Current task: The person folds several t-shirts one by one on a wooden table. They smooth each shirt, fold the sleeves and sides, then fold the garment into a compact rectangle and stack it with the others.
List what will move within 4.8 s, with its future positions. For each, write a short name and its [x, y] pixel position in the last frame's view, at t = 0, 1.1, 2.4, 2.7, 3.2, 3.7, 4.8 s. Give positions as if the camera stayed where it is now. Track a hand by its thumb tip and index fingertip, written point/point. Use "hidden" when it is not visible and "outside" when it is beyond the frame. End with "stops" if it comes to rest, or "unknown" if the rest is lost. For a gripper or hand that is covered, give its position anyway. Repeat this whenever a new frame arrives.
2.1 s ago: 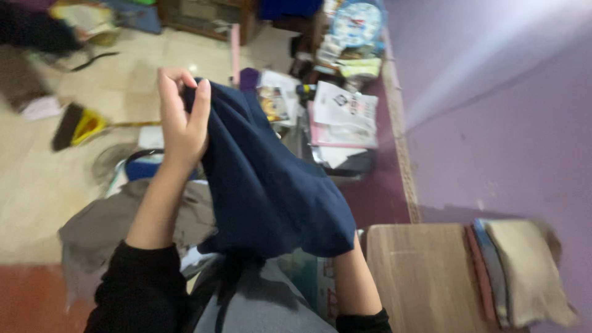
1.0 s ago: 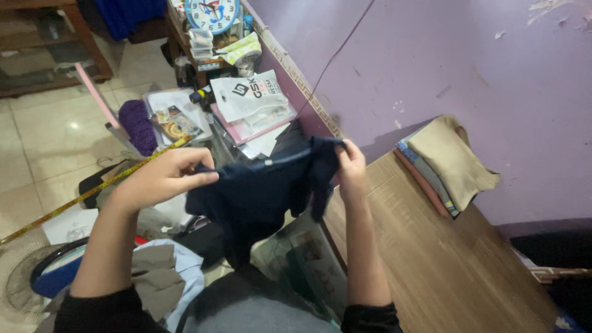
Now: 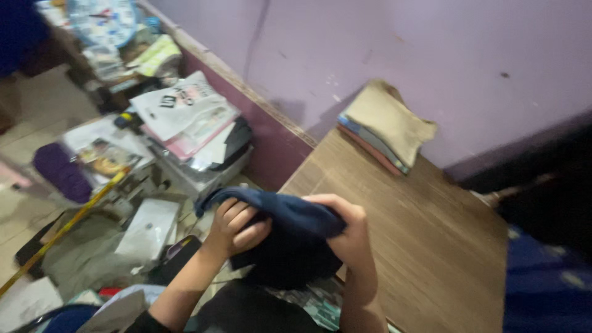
navy blue t-shirt: [287, 231] outside outside outside [492, 303] [489, 298] [494, 295]
left hand: [266, 218]/[258, 215] [347, 262]/[362, 255] [302, 237]/[317, 225] [394, 213]/[402, 196] [423, 262]/[431, 233] [406, 254]/[415, 227] [433, 217]/[437, 192]
right hand: [315, 219]/[307, 200] outside outside outside [458, 275]/[475, 262] [478, 285]/[495, 278] [470, 228]/[485, 220]

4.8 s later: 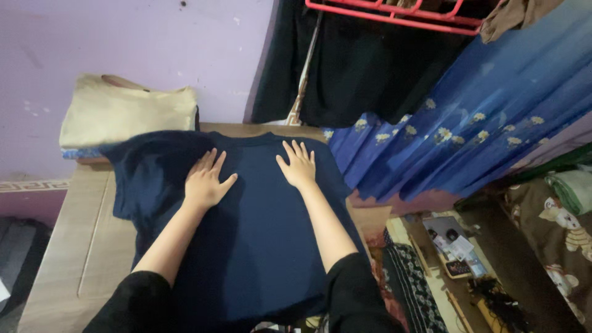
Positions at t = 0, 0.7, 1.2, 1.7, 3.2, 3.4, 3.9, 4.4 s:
navy blue t-shirt: [245, 227] [245, 227] [245, 227] [245, 227] [245, 227] [245, 227] [245, 227] [231, 236]
left hand: [235, 175]/[222, 151] [237, 170]/[226, 147] [237, 170]/[226, 148] [271, 301]/[266, 252] [188, 287]/[172, 256] [242, 297]/[235, 264] [198, 304]/[182, 263] [205, 312]/[206, 272]
right hand: [278, 157]/[285, 141] [270, 173]/[276, 157] [309, 246]/[319, 221] [318, 243]/[330, 221] [342, 244]/[351, 228] [299, 272]/[300, 253] [352, 216]/[364, 210] [342, 167]/[345, 163]

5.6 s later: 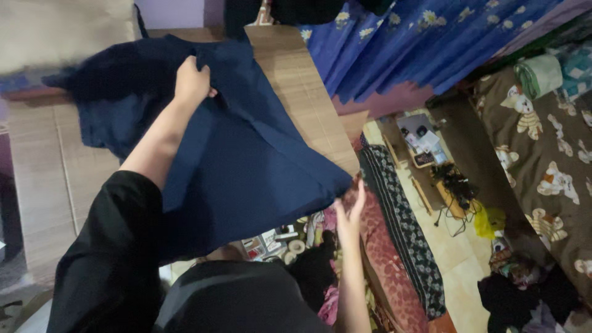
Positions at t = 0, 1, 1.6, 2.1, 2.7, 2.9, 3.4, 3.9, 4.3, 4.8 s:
navy blue t-shirt: [213, 148] [207, 147] [208, 150] [193, 145] stops
left hand: [206, 66]/[205, 66] [192, 51]/[191, 45] [243, 72]/[238, 51] [250, 76]/[244, 50] [261, 93]/[257, 66] [281, 176]/[278, 139] [268, 223]/[276, 184] [239, 254]/[254, 234] [228, 188]/[242, 168] [245, 175]/[228, 140]
right hand: [336, 200]/[358, 181] [285, 269]/[280, 257] [297, 237]/[302, 225] [290, 238]/[288, 231] [301, 235]/[300, 226] [305, 180]/[293, 177] [206, 94]/[200, 71] [211, 87]/[209, 60] [226, 102]/[220, 77] [224, 88]/[221, 63]

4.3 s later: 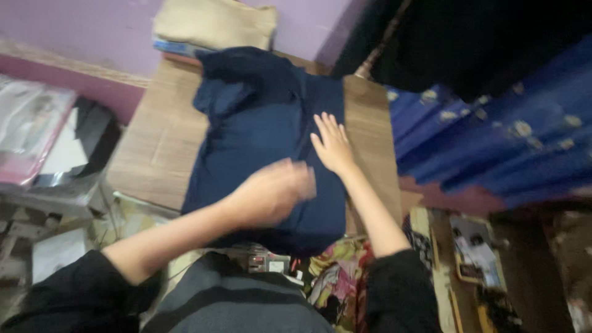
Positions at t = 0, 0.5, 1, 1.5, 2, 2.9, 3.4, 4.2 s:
left hand: [289, 201]/[309, 190] [303, 199]/[304, 164] [295, 215]/[297, 182] [311, 170]/[318, 145] [302, 192]/[288, 178] [294, 245]/[302, 204] [245, 232]/[255, 205] [198, 224]/[200, 188]
right hand: [313, 135]/[318, 115] [315, 124]/[322, 106] [323, 105]/[331, 88] [321, 195]/[333, 168] [323, 229]/[344, 188] [300, 249]/[317, 195] [283, 124]/[293, 112] [280, 109]/[286, 89]

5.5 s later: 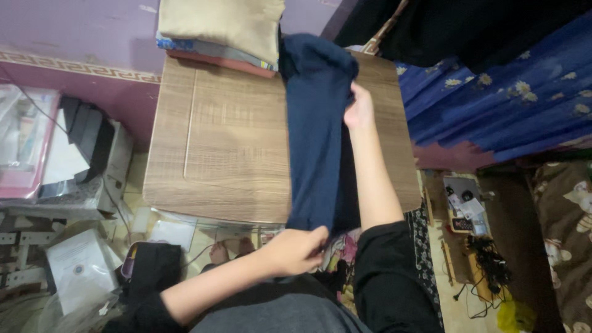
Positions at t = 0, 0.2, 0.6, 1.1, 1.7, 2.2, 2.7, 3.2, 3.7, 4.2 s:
navy blue t-shirt: [317, 137] [321, 145] [323, 147] [336, 144] [343, 152] [342, 131] [326, 139] [316, 146] [328, 132] [328, 132]
left hand: [323, 257]/[318, 244] [327, 252]/[323, 244] [325, 248]/[327, 241] [302, 153]/[309, 134] [315, 115]/[326, 98] [301, 171]/[304, 153] [296, 236]/[288, 229] [289, 246]/[279, 237] [302, 221]/[297, 200] [331, 212]/[335, 168]
right hand: [351, 82]/[342, 77] [346, 89]/[337, 90] [348, 79]/[348, 73] [341, 214]/[349, 225] [334, 258]/[344, 244] [334, 259]/[334, 250] [314, 103]/[315, 78] [293, 71]/[301, 46] [301, 95]/[307, 66] [297, 106]/[305, 77]

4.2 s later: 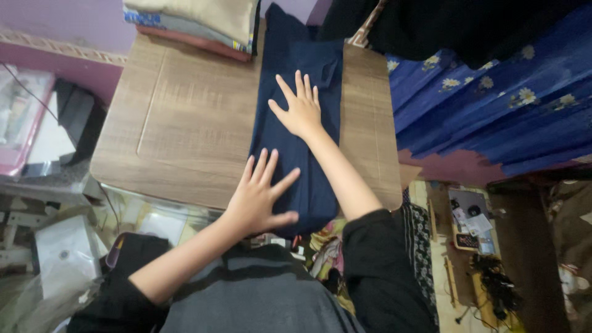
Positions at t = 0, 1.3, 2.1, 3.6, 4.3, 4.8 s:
navy blue t-shirt: [298, 130] [298, 130] [294, 150] [291, 119] [283, 131] [279, 141]
left hand: [293, 216]/[299, 169] [219, 241]/[224, 228] [244, 271]/[235, 269] [239, 165]/[262, 141] [235, 175]/[254, 159] [235, 181]/[223, 186]
right hand: [270, 104]/[278, 74] [306, 137]/[312, 108] [322, 270]/[318, 268] [320, 176]/[315, 152] [332, 191]/[309, 170] [323, 190]/[329, 198]

